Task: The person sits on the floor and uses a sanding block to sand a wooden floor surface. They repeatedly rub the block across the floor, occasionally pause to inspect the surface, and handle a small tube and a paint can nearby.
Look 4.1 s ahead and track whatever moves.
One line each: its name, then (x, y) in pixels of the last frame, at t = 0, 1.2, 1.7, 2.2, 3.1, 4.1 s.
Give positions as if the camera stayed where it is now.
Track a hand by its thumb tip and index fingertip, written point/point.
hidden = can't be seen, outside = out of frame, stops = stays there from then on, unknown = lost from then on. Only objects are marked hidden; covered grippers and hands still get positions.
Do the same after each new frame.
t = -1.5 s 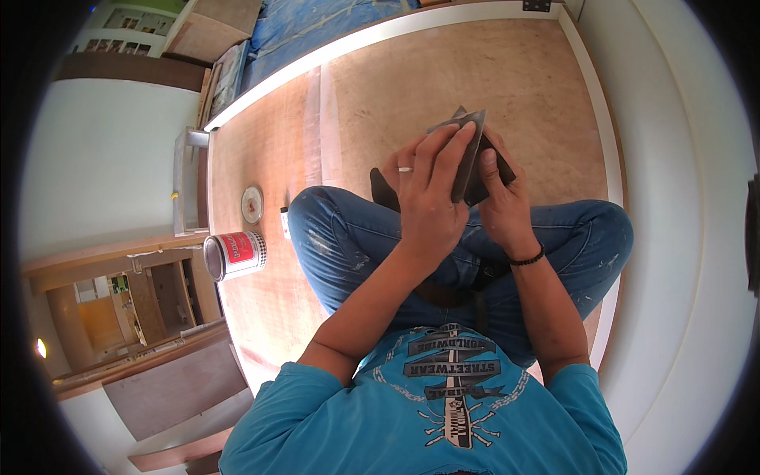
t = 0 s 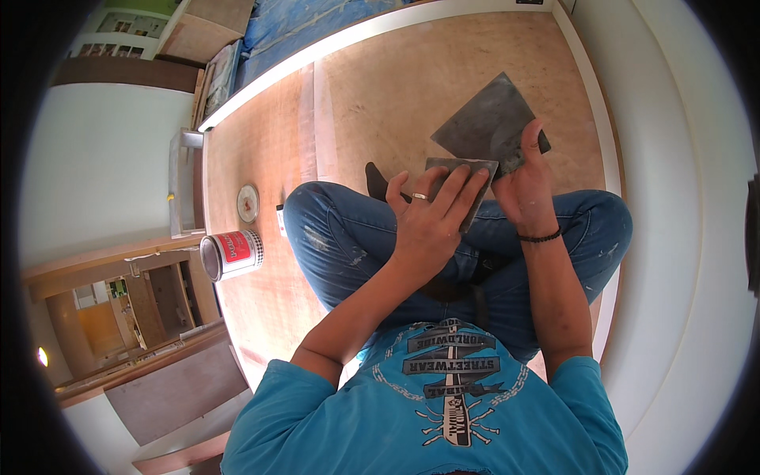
dark square metal scraper blade: (461, 188) (452, 153) (449, 150) (430, 120) (449, 178) (445, 171)
square metal scraper blade with pale residue: (490, 126) (482, 134) (483, 139) (462, 150) (502, 128) (488, 137)
left hand: (455, 206)/(482, 173) (448, 183)/(468, 137) (450, 180)/(466, 135) (434, 137)/(436, 93) (449, 198)/(475, 173) (446, 189)/(470, 161)
right hand: (541, 122)/(494, 108) (500, 131)/(467, 127) (491, 134)/(464, 128) (475, 142)/(453, 130) (552, 123)/(508, 105) (515, 128)/(479, 118)

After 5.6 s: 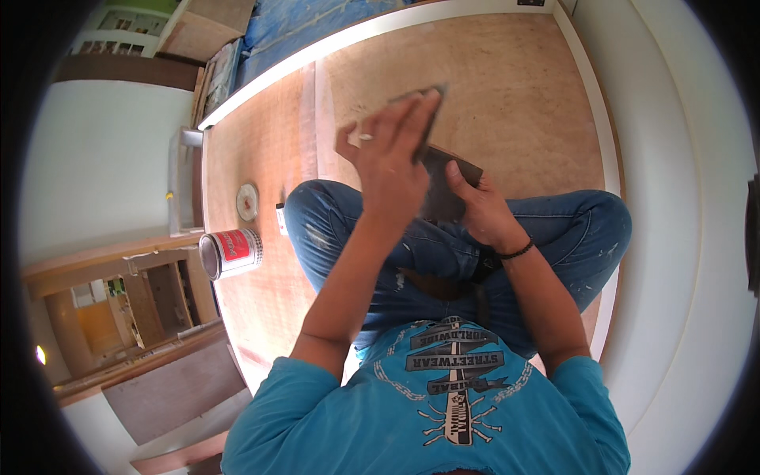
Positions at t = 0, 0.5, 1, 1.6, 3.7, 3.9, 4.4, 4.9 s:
dark square metal scraper blade: (416, 116) (365, 120) (402, 129) (402, 133) (393, 150) stops
square metal scraper blade with pale residue: (444, 183) (444, 140) (413, 179) (413, 174) (418, 109) (423, 110) (420, 105) (417, 106)
left hand: (421, 140)/(432, 97) (348, 120)/(373, 102) (401, 126)/(433, 118) (404, 131)/(442, 128) (385, 139)/(396, 114) (390, 139)/(403, 113) (380, 129)/(388, 108) (377, 131)/(384, 109)
right hand: (455, 152)/(438, 147) (436, 185)/(427, 149) (405, 210)/(377, 189) (405, 201)/(384, 175) (467, 138)/(470, 116) (470, 138)/(475, 128) (617, 82)/(622, 79) (628, 124)/(628, 124)

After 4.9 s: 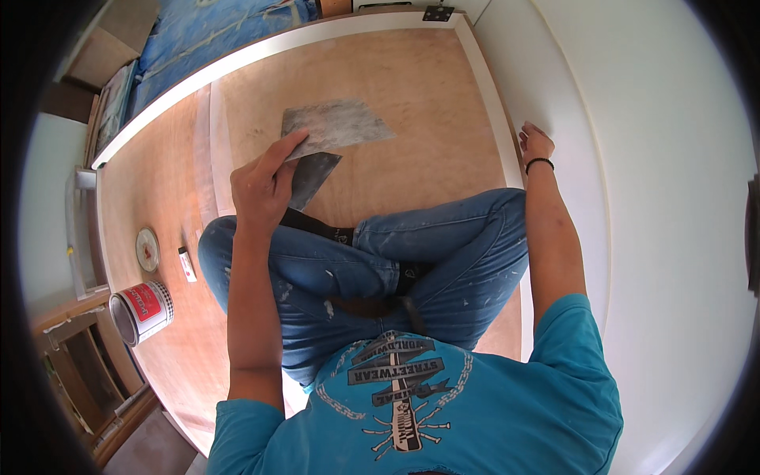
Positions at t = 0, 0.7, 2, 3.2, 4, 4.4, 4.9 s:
dark square metal scraper blade: (310, 177) (314, 178) (327, 177) (319, 172) (310, 166) (308, 168) (342, 200)
square metal scraper blade with pale residue: (334, 126) (339, 127) (351, 131) (343, 121) (332, 119) (321, 113) (383, 167)
left hand: (290, 156)/(301, 131) (296, 156)/(305, 131) (315, 165)/(332, 135) (303, 154)/(313, 127) (290, 148)/(300, 124) (282, 143)/(289, 121) (345, 179)/(358, 156)
right hand: (524, 124)/(525, 124) (527, 130)/(528, 125) (375, 169)/(371, 149) (502, 94)/(512, 72) (411, 129)/(405, 121) (540, 109)/(543, 107) (390, 157)/(379, 133)

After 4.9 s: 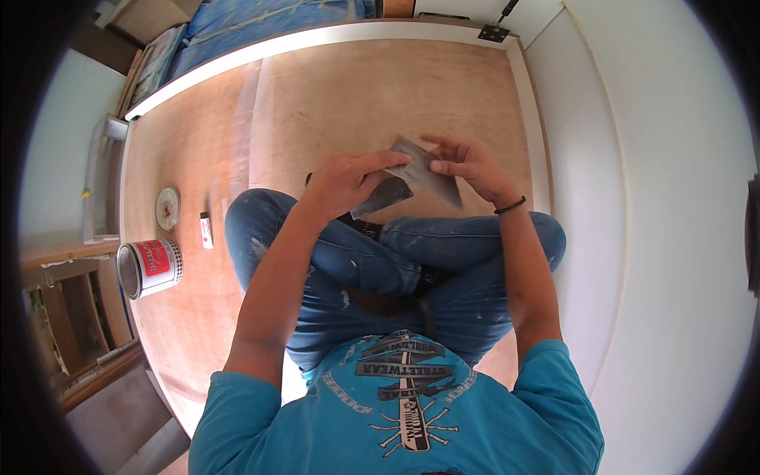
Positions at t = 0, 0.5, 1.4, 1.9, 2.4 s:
dark square metal scraper blade: (381, 195) (352, 134) (419, 175) (418, 175) (412, 176)
square metal scraper blade with pale residue: (425, 171) (457, 136) (475, 137) (468, 143) (459, 144)
left hand: (388, 175)/(405, 155) (359, 128)/(339, 106) (420, 200)/(444, 174) (421, 201)/(440, 177) (417, 199)/(436, 175)
right hand: (433, 163)/(424, 138) (468, 146)/(454, 126) (513, 140)/(483, 120) (504, 143)/(468, 125) (488, 141)/(456, 128)

